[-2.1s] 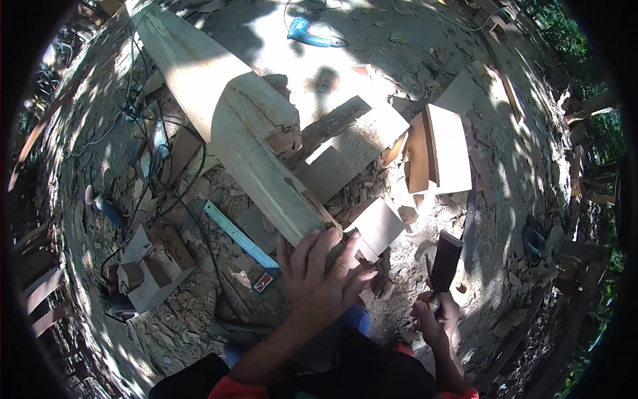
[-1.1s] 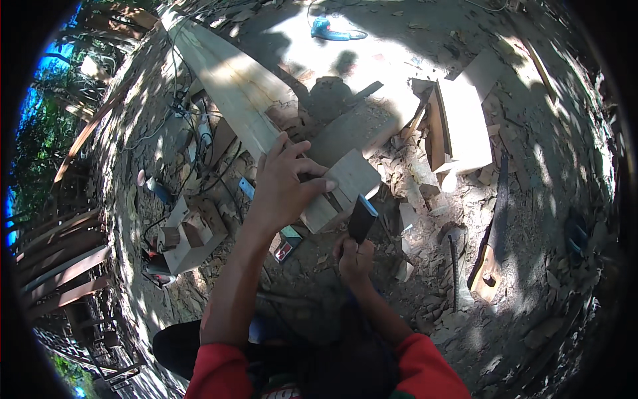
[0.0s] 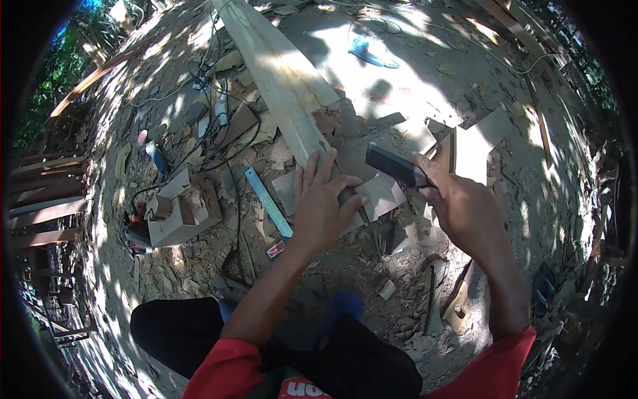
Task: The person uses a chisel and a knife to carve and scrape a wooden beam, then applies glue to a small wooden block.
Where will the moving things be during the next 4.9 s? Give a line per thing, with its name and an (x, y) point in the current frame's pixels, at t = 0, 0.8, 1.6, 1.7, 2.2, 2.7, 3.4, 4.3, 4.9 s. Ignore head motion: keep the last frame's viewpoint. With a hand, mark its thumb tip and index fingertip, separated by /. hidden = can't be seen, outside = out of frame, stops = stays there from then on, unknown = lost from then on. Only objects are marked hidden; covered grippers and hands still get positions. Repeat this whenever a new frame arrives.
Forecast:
wide steel chisel: (414, 176) (371, 172) (394, 242) (383, 231) (334, 164) (481, 206) (434, 279) (419, 277) (428, 279)
left hand: (360, 202)/(345, 168) (361, 202)/(321, 148) (362, 191)/(349, 185) (365, 192)/(351, 189) (364, 189)/(357, 186) (358, 191)/(351, 182) (293, 238)/(280, 213) (365, 315)/(362, 308) (358, 291)/(355, 278)
right hand: (431, 188)/(423, 163) (411, 171)/(389, 162) (425, 245)/(429, 242) (426, 245)/(435, 243) (425, 233)/(440, 231) (425, 245)/(433, 241) (406, 291)/(413, 288) (407, 289)/(413, 289) (438, 249)/(440, 248)

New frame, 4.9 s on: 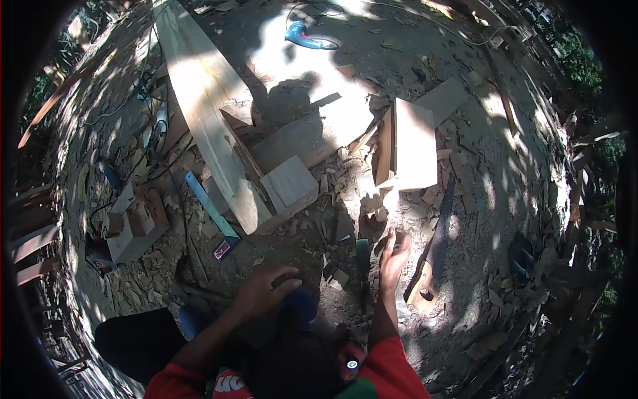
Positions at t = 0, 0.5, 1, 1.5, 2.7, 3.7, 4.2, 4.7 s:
white glue bottle: (391, 200) (405, 201) (379, 215) (356, 220) (342, 223) (338, 224) (332, 208) (355, 217)
left hand: (300, 286)/(298, 272) (277, 272)/(273, 254) (288, 219)/(268, 177) (292, 218)/(274, 177) stops
right hand: (394, 234)/(397, 232) (398, 202)/(404, 200) (371, 217)/(378, 206) (355, 226)/(352, 213) (338, 231)/(344, 218) (333, 231)/(342, 215) (325, 214)/(335, 199) (353, 226)/(356, 213)

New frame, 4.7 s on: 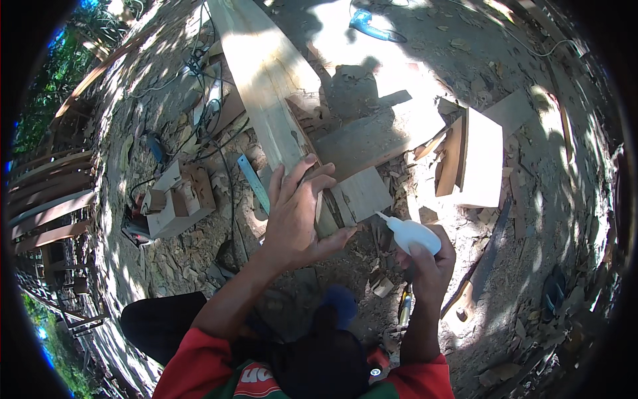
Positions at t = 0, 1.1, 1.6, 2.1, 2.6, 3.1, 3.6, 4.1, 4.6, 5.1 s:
white glue bottle: (414, 236) (457, 213) (424, 255) (366, 284) (352, 258) (352, 240) (359, 257) (460, 234) (458, 211) (456, 214)
left hand: (350, 230)/(329, 182) (213, 265)/(215, 225) (188, 319)/(182, 288) (185, 309)/(185, 282) (180, 296)/(178, 276) (178, 296)/(175, 274) (177, 295)/(175, 275) (169, 274)/(169, 266) (157, 272)/(158, 275) (153, 269)/(154, 276)
right hand: (410, 245)/(414, 230) (454, 215)/(456, 210) (426, 255)/(435, 243) (374, 287)/(389, 281) (357, 260)/(367, 254) (358, 237)/(365, 243) (367, 259)/(374, 254) (455, 244)/(460, 233) (457, 214)/(457, 207) (444, 236)/(444, 241)

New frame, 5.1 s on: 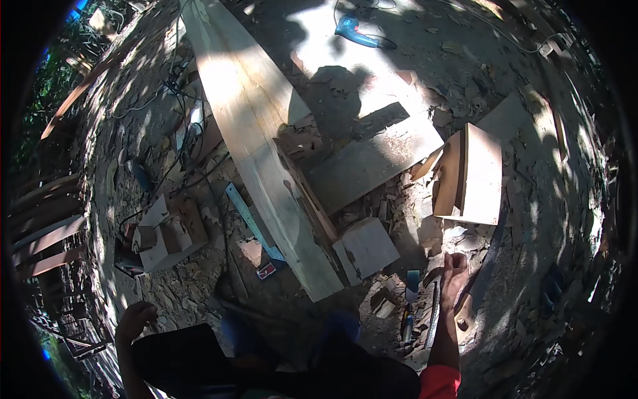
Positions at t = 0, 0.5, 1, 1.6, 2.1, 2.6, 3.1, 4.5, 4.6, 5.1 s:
left hand: (153, 308)/(155, 312) (153, 308)/(153, 311) (151, 308)/(152, 310) (149, 307)/(150, 309) (133, 296)/(136, 299) (130, 301)/(134, 303) (134, 305)/(134, 304) (215, 326)/(214, 304) (217, 335)/(220, 311) (201, 362)/(204, 335)
right hand: (444, 255)/(445, 259) (319, 338)/(308, 331) (318, 338)/(308, 332) (317, 340)/(307, 331) (327, 343)/(314, 333) (381, 338)/(369, 323) (378, 336)/(367, 320) (345, 293)/(343, 285) (346, 294)/(344, 286) (344, 313)/(346, 305)

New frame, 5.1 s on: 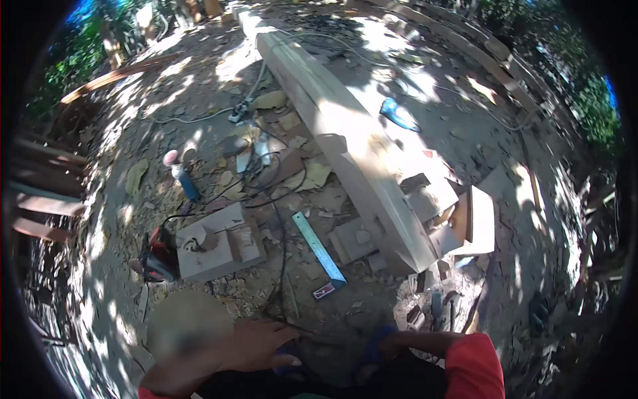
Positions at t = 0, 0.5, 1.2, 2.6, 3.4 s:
left hand: (297, 364)/(297, 336) (287, 366)/(287, 343) (294, 362)/(290, 334) (293, 361)/(288, 333) (286, 311)/(275, 286)
right hand: (374, 339)/(372, 334) (363, 354)/(364, 351) (363, 354)/(365, 352) (362, 355)/(367, 353) (452, 335)/(458, 337)

